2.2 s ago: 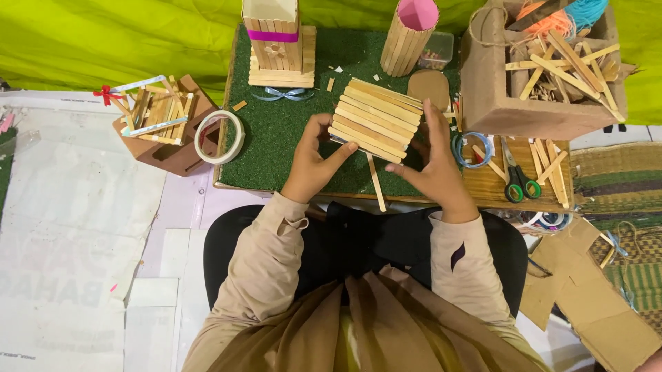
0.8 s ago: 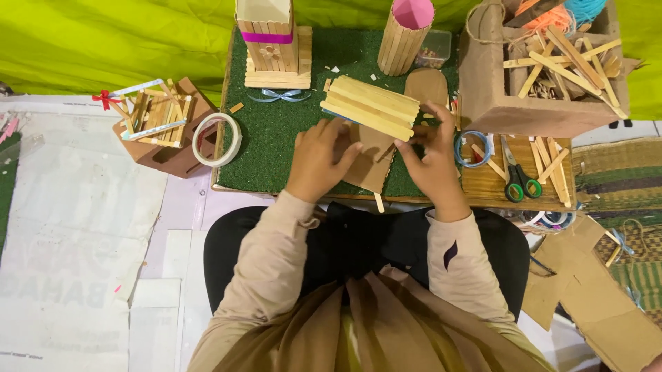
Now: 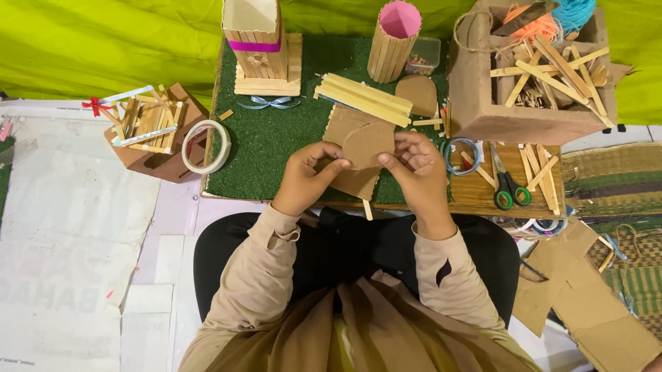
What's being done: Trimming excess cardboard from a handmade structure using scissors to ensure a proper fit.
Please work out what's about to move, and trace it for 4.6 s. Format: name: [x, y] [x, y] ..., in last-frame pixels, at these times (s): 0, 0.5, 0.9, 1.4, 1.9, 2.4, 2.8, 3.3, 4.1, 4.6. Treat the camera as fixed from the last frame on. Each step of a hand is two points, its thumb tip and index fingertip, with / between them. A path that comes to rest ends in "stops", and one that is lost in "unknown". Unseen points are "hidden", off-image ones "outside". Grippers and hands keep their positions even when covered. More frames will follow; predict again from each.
arch-shaped cardboard piece with torn tan edge: [367, 144] [331, 121] [331, 128] [326, 124] [335, 130] [336, 136] [336, 138] [335, 134] [350, 142] [383, 138]
arch-shaped cardboard piece with white edge: [417, 94] [417, 94] [417, 86] [431, 95] [338, 137] [338, 139] [338, 140] [336, 136] [353, 144] [386, 139]
left hand: [350, 165]/[347, 159] [310, 144]/[310, 142] [313, 145]/[312, 142] [308, 142]/[305, 138] [313, 149]/[310, 138] [313, 154]/[313, 143] [317, 152]/[314, 130] [314, 145]/[312, 137] [333, 162]/[333, 153] [368, 169]/[372, 155]
right hand: [379, 156]/[394, 137] [416, 115]/[415, 102] [409, 115]/[415, 102] [439, 111]/[446, 93] [350, 141]/[363, 115] [351, 140]/[355, 125] [342, 141]/[353, 126] [350, 140]/[357, 128] [361, 146]/[365, 119] [371, 167]/[392, 110]

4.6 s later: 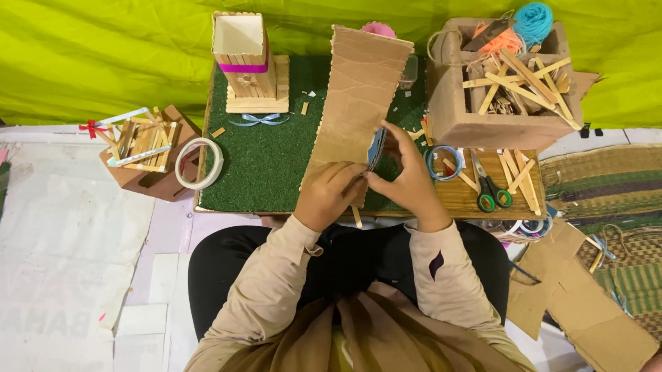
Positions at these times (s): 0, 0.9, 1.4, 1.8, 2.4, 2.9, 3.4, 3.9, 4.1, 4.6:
arch-shaped cardboard piece with torn tan edge: [375, 148] [386, 148] [383, 154] [378, 154] [399, 145] [384, 155] [374, 154] [386, 146] [380, 156] [363, 166]
arch-shaped cardboard piece with white edge: [379, 149] [390, 149] [387, 155] [381, 155] [403, 146] [387, 155] [377, 155] [389, 147] [383, 157] [365, 168]
left hand: [362, 177]/[366, 164] [357, 208]/[351, 161] [356, 215]/[349, 170] [356, 214]/[350, 173] [352, 206]/[345, 173] [343, 183]/[340, 155] [320, 161]/[326, 144] [329, 168]/[334, 150] [331, 171]/[336, 152] [341, 184]/[350, 173]
right hand: [365, 176]/[383, 122] [373, 175]/[389, 120] [373, 180]/[387, 133] [368, 180]/[380, 128] [386, 168]/[406, 117] [370, 180]/[388, 131] [365, 177]/[376, 125] [372, 169]/[397, 108] [394, 177]/[384, 124] [377, 179]/[363, 154]

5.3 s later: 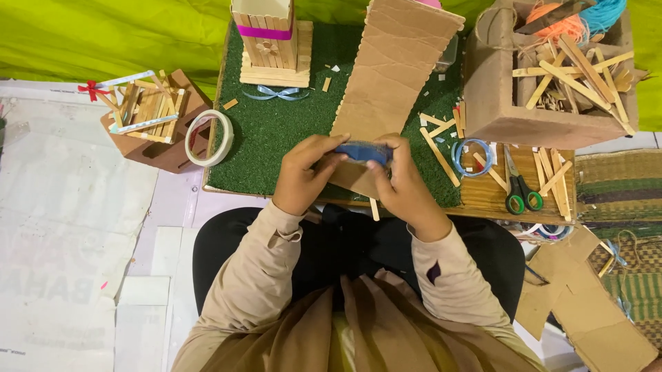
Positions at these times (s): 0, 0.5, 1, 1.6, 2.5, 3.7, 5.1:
arch-shaped cardboard piece with torn tan edge: [363, 153] [360, 148] [367, 150] [214, 199] [90, 282] [330, 122] [350, 148]
arch-shaped cardboard piece with white edge: [363, 151] [360, 146] [364, 147] [211, 192] [90, 277] [330, 113] [352, 137]
long blue and brown cardboard strip: [552, 279] [552, 279] [552, 279] [552, 279] [384, 121] [364, 197] [386, 206]
left hand: [347, 158]/[347, 138] [338, 150]/[340, 142] [344, 160]/[345, 149] [198, 215]/[187, 215] [77, 306]/[70, 307] [313, 140]/[312, 131] [335, 161]/[333, 148]
right hand: [370, 162]/[376, 144] [383, 152]/[371, 130] [380, 152]/[379, 133] [258, 177]/[245, 149] [407, 146]/[419, 135] [401, 236]/[406, 228] [399, 237]/[420, 217]

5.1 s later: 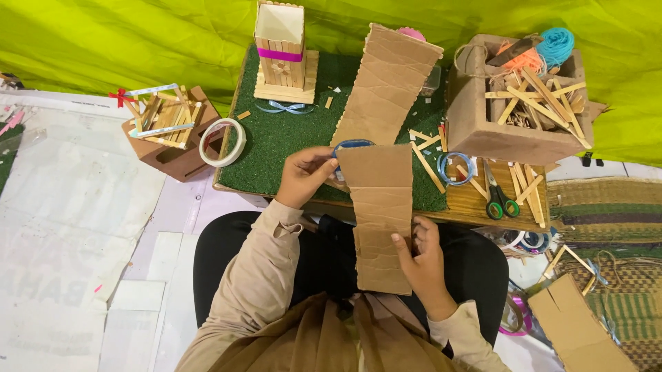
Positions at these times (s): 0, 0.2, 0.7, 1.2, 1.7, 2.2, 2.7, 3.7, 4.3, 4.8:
arch-shaped cardboard piece with torn tan edge: [353, 146] [356, 152] [336, 152] [343, 144] [429, 164] [421, 149] stops
arch-shaped cardboard piece with white edge: [354, 144] [357, 151] [341, 155] [326, 144] [407, 166] [338, 138] [388, 172] [355, 176] [394, 245] [367, 281]
long blue and brown cardboard strip: [381, 217] [381, 222] [360, 249] [409, 231] [375, 272] [384, 241] [389, 237] [456, 264] [419, 218] [450, 195]
left hand: [338, 163]/[337, 152] [337, 162]/[337, 153] [321, 145]/[326, 133] [328, 151]/[317, 124] [403, 170]/[401, 163] [326, 138]/[316, 132] [382, 166]/[377, 162] [337, 158]/[336, 157] [378, 227]/[367, 220] [348, 290]/[333, 262]
right hand: [392, 235]/[411, 219] [392, 228]/[404, 219] [377, 251]/[378, 229] [423, 231]/[434, 210] [394, 261]/[389, 243] [408, 233]/[403, 225] [417, 224]/[409, 229] [509, 313]/[547, 295] [428, 292]/[430, 295] [395, 312]/[464, 243]

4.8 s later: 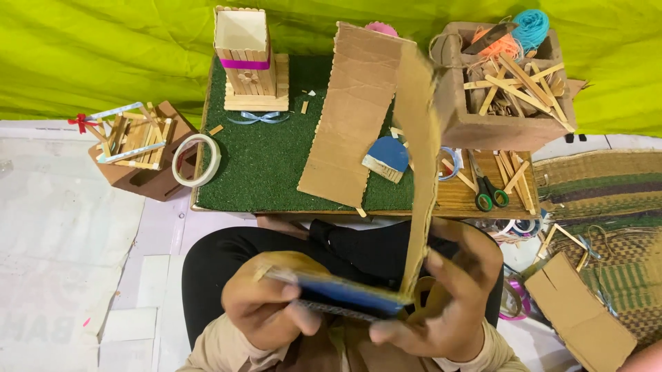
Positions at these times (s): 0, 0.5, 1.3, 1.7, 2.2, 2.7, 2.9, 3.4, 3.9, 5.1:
arch-shaped cardboard piece with white edge: [336, 305] [324, 177] [326, 182] [310, 166] [324, 151] [324, 154] [323, 155] [324, 155] [322, 157] [325, 162]
long blue and brown cardboard strip: [422, 196] [324, 119] [353, 115] [434, 163] [418, 138] [413, 139] [411, 142] [409, 141] [408, 143] [406, 146]
green-handled scissors: [485, 187] [485, 187] [485, 187] [485, 187] [485, 187] [485, 187] [485, 187] [483, 187] [483, 196] [359, 219]
left hand: [318, 315]/[297, 291] [304, 176]/[297, 145] [320, 191]/[304, 162] [306, 175]/[289, 145] [317, 162]/[302, 131] [321, 164]/[295, 123] [322, 167]/[297, 126] [319, 171]/[302, 133] stops
right hand: [371, 330]/[434, 252] [350, 185]/[359, 159] [395, 183]/[389, 143] [367, 198]/[387, 169] [376, 167]/[393, 142] [378, 167]/[376, 155] [410, 195]/[401, 198] [481, 198]/[496, 189] [482, 211]/[497, 198] [349, 237]/[353, 210]

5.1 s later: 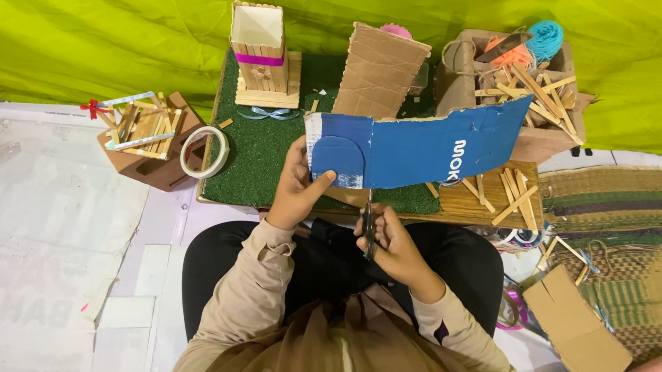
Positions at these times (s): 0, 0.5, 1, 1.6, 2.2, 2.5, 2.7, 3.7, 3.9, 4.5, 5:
arch-shaped cardboard piece with white edge: [338, 162] [341, 163] [340, 161] [343, 163] [344, 168] [344, 170] [345, 170] [354, 180] [352, 180] [359, 194] [374, 230]
long blue and brown cardboard strip: [419, 151] [422, 152] [420, 151] [421, 152] [419, 161] [421, 165] [421, 164] [426, 177] [426, 177] [433, 196] [459, 297]
green-handled scissors: [369, 220] [367, 216] [366, 212] [366, 209] [367, 212] [368, 207] [367, 204] [377, 215] [372, 215] [380, 223] [396, 267]
left hand: [331, 174]/[318, 135] [336, 176]/[322, 135] [335, 172]/[321, 132] [336, 175]/[322, 132] [337, 181]/[325, 137] [339, 183]/[327, 137] [339, 183]/[327, 139] [347, 193]/[335, 142] [344, 192]/[334, 142] [350, 207]/[350, 157] [361, 232]/[378, 204]
right hand: [357, 238]/[362, 211] [358, 230]/[362, 204] [355, 228]/[362, 211] [355, 224]/[365, 209] [357, 231]/[363, 207] [356, 224]/[368, 210] [355, 221]/[369, 211] [364, 221]/[381, 196] [360, 220]/[379, 195] [371, 223]/[393, 193] [379, 263]/[396, 234]

